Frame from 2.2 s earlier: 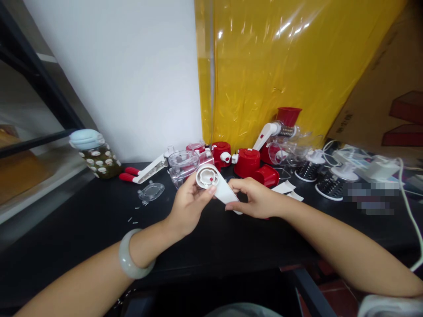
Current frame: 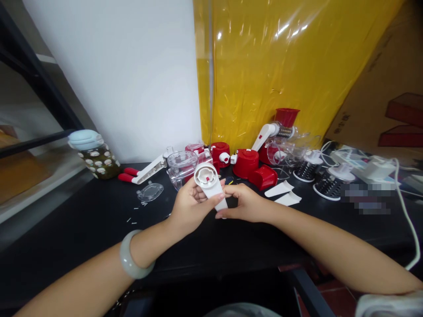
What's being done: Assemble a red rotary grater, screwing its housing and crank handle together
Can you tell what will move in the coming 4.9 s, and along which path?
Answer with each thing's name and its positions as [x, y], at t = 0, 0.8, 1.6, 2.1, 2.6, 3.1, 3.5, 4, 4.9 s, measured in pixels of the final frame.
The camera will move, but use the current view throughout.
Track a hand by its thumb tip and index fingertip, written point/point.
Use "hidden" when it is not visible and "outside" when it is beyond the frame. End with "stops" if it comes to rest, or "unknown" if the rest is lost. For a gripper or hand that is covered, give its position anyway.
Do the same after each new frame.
white crank handle: [213, 188] [213, 191] [165, 206] [167, 199] [160, 201] [171, 211] [178, 222] [179, 229] [203, 224]
black and yellow screwdriver: hidden hidden [212, 197] [212, 197] [212, 197] [212, 197] [207, 198] [197, 200] [211, 175]
left hand: [225, 197]/[216, 179] [224, 199]/[218, 177] [170, 216]/[185, 190] [174, 204]/[189, 181] [168, 205]/[184, 185] [176, 216]/[189, 198] [177, 228]/[192, 212] [177, 241]/[186, 224] [204, 169]/[210, 161]
right hand: [217, 220]/[215, 207] [229, 177]/[224, 189] [187, 203]/[176, 199] [149, 228]/[151, 227] unknown

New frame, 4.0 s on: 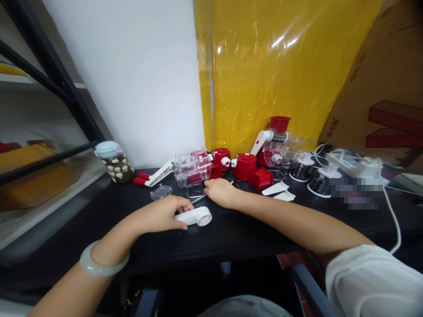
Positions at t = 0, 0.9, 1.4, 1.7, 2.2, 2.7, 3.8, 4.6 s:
white crank handle: [190, 217] [195, 210] stops
black and yellow screwdriver: [203, 196] [214, 174] [220, 177] hidden hidden hidden hidden hidden
left hand: [188, 228]/[194, 216] [208, 169]/[213, 164] [218, 167]/[223, 168] [243, 166]/[240, 174] [251, 169]/[251, 171] [251, 171]/[253, 172] [242, 165]/[243, 172] [241, 165]/[240, 174]
right hand: [207, 199]/[206, 192] [218, 177]/[214, 177] [226, 168]/[225, 169] [251, 155]/[242, 158] [258, 161]/[252, 162] [261, 167]/[249, 163] [250, 157]/[246, 157] [247, 160]/[243, 160]

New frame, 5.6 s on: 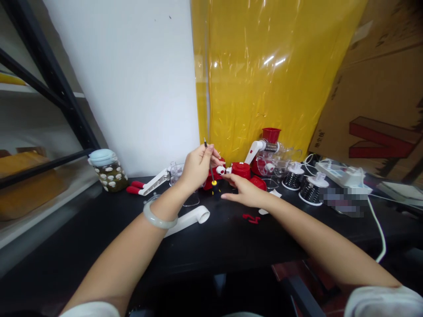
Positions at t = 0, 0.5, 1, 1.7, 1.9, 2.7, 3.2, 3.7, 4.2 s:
white crank handle: [186, 221] [186, 221] [186, 221] [183, 202] [180, 198] [187, 198] stops
black and yellow screwdriver: [213, 181] [220, 183] [241, 188] [248, 190] [246, 193] [244, 198] stops
small metal screw: [205, 141] [200, 138] [208, 147] [208, 172] [205, 181] [196, 193] stops
left hand: [215, 144]/[219, 156] [211, 140]/[216, 151] [205, 201]/[202, 191] [191, 201]/[188, 198] [188, 197]/[185, 197] [189, 201]/[188, 194] stops
right hand: [222, 197]/[220, 177] [216, 193]/[218, 193] [241, 197]/[244, 198] [250, 196]/[249, 196] [249, 198]/[246, 195] [250, 202]/[246, 197] stops

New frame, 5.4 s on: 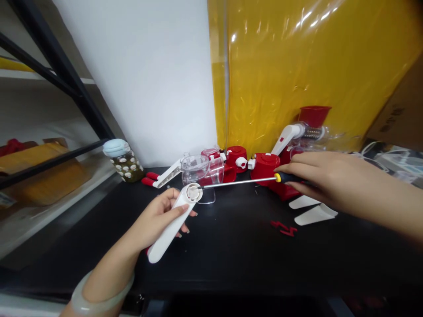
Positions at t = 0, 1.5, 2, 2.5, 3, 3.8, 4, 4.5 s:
black and yellow screwdriver: [276, 178] hidden [269, 189] [267, 198] [259, 193] stops
small metal screw: [199, 188] hidden [202, 199] [201, 202] [199, 201] stops

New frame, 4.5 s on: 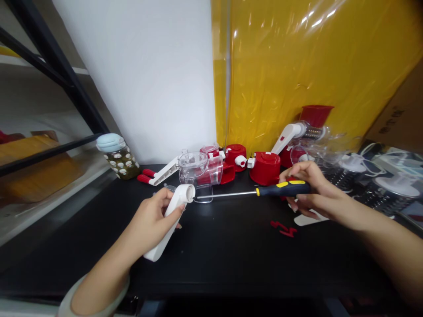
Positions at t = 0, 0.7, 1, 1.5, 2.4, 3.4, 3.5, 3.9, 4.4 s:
black and yellow screwdriver: [256, 192] [259, 191] [264, 192] [266, 193] [263, 196] [260, 199] [259, 197] [258, 193] [260, 190]
right hand: [294, 191]/[292, 176] [299, 190]/[301, 171] [298, 173]/[288, 175] [297, 178]/[288, 177] [303, 185]/[289, 180] [292, 200]/[293, 192] [292, 197]/[294, 195] [286, 181]/[285, 182] [293, 180]/[285, 183]

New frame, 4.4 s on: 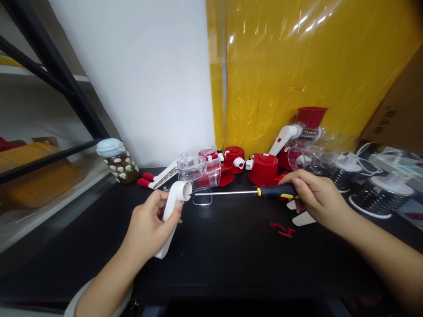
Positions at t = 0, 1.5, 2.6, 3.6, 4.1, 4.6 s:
white crank handle: [171, 217] [167, 214] [164, 209] stops
black and yellow screwdriver: [258, 192] [255, 196] [254, 195] [250, 196] [254, 196] [251, 191]
left hand: [183, 207]/[175, 206] [178, 206]/[170, 204] [173, 205]/[166, 202] [173, 202]/[165, 200] [173, 206]/[166, 202] [171, 202]/[163, 199]
right hand: [290, 181]/[282, 185] [285, 189]/[280, 197] [281, 197]/[277, 187] [282, 209]/[278, 192] [279, 186]/[282, 207] [289, 195]/[284, 192]

